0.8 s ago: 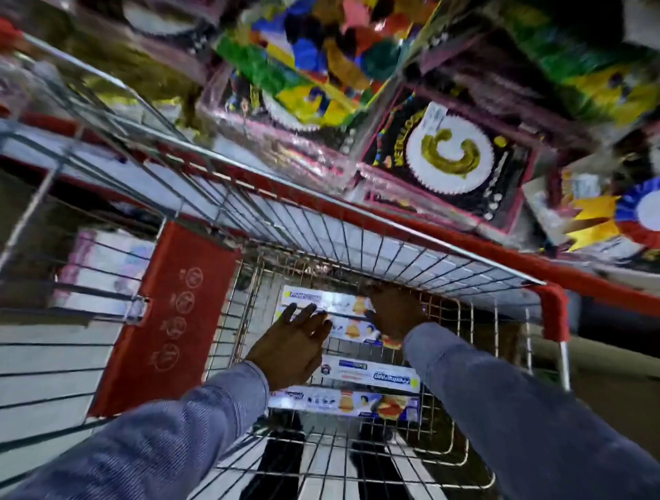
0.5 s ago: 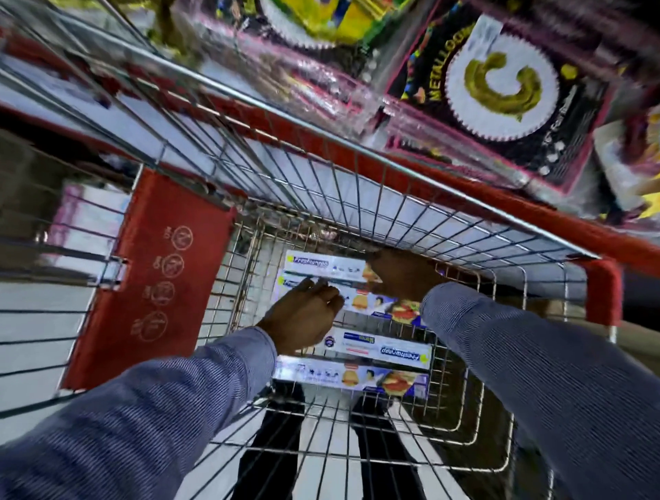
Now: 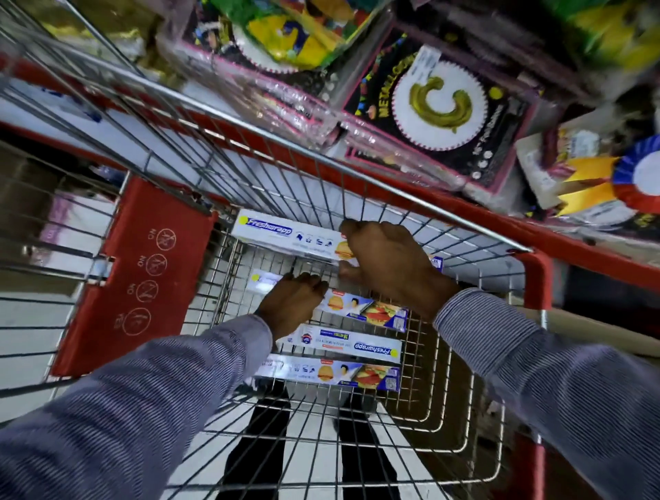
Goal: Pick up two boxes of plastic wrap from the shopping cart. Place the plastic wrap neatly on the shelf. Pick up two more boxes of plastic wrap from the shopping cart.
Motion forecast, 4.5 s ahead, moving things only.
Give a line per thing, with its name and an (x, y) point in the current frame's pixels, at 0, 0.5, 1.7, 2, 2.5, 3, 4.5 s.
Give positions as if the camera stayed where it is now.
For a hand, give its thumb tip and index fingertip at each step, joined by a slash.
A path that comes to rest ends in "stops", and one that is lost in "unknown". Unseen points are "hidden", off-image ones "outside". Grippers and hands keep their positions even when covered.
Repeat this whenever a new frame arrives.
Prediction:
white and blue plastic wrap box: (329, 301) (450, 73) hidden hidden hidden hidden hidden
white and blue plastic wrap box: (334, 341) hidden hidden hidden hidden hidden (331, 301)

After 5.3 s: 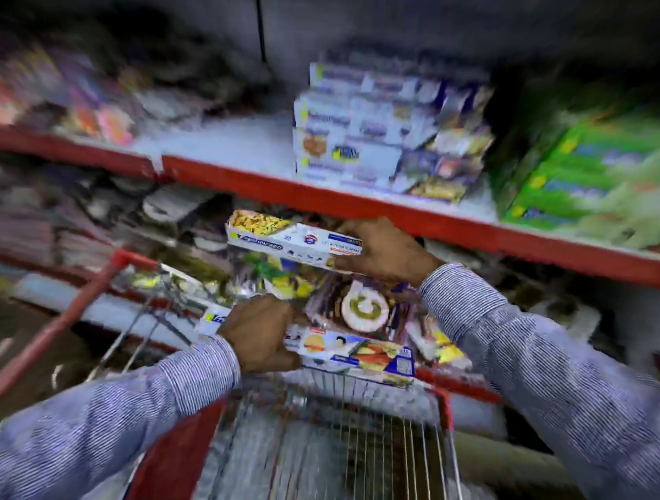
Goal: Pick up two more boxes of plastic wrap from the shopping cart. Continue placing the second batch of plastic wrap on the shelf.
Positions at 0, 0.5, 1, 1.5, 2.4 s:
white and blue plastic wrap box: (323, 246) (384, 84) (390, 83) (406, 66) (403, 72)
white and blue plastic wrap box: (307, 345) (363, 184) (372, 134) (393, 98) (398, 97)
left hand: (307, 361)/(309, 321) (355, 190)/(366, 153) (364, 140)/(375, 111) (395, 101)/(399, 80) (383, 121)/(390, 69)
right hand: (330, 259)/(338, 243) (396, 92)/(397, 89) (401, 89)/(404, 71) (435, 75)/(438, 88) (418, 117)/(437, 84)

